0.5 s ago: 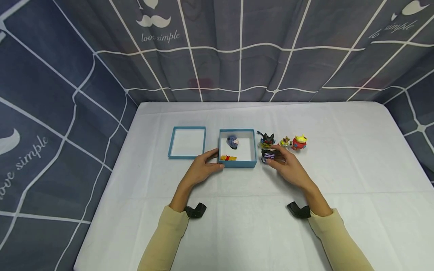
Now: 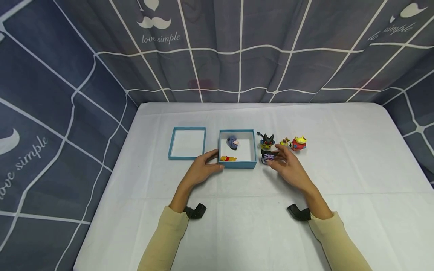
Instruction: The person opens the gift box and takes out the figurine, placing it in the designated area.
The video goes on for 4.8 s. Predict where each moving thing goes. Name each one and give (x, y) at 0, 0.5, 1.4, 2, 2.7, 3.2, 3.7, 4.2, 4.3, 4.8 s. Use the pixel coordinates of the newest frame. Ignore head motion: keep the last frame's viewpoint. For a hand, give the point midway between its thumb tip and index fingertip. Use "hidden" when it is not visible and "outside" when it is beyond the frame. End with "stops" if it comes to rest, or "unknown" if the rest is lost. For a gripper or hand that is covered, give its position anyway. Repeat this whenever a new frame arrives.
right hand: (271, 153) (275, 152) (257, 152) (241, 149) (233, 143) (230, 141) stops

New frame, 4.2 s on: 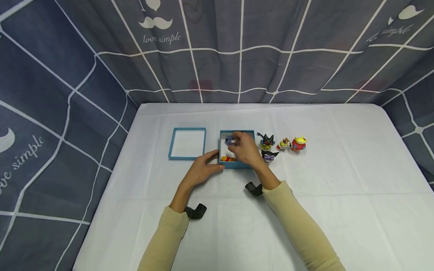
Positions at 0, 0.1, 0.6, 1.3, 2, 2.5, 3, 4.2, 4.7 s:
right hand: (229, 140) (229, 140) (228, 141) (226, 142) (226, 143) (225, 146) (224, 146) (223, 142) (222, 147)

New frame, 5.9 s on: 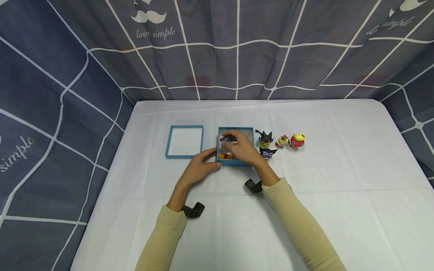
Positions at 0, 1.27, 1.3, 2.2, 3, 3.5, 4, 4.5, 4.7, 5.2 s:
blue Eeyore figurine: (226, 140) (225, 142) (225, 142) (226, 143) (255, 149) (275, 154) (283, 157) stops
right hand: (219, 139) (222, 139) (222, 139) (224, 141) (254, 148) (275, 152) (285, 157) (285, 154) (284, 154) (282, 155)

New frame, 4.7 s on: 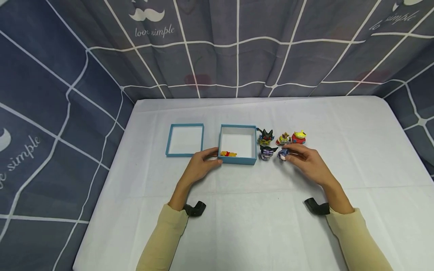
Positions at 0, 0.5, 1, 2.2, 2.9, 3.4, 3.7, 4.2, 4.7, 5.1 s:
right hand: (285, 152) (282, 154) (281, 154) (284, 153) (284, 153) (285, 153) (287, 152) (285, 150) (266, 153) (253, 155)

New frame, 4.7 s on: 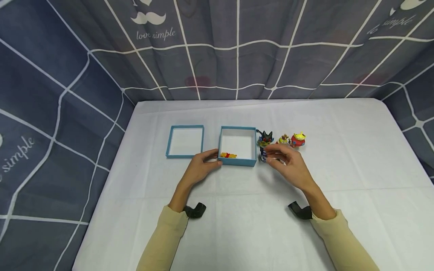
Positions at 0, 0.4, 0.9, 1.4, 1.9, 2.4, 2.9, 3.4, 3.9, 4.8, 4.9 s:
right hand: (266, 155) (253, 156) (235, 150) (230, 146) (225, 145) (225, 149) (225, 151) (228, 150) (227, 148) (223, 151) (222, 152)

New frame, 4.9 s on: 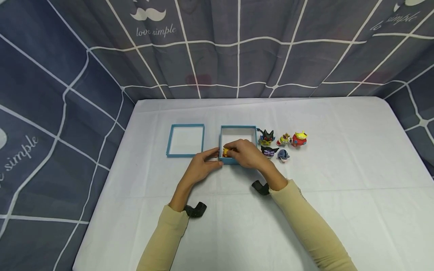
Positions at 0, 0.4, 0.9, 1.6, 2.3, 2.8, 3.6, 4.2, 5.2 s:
yellow and red Winnie the Pooh figurine: (227, 151) (227, 152) (226, 150) (229, 147) (231, 146) (237, 147) (269, 153) (290, 161) (297, 157)
right hand: (223, 150) (223, 151) (223, 149) (228, 143) (229, 142) (236, 143) (270, 150) (292, 159) (298, 156)

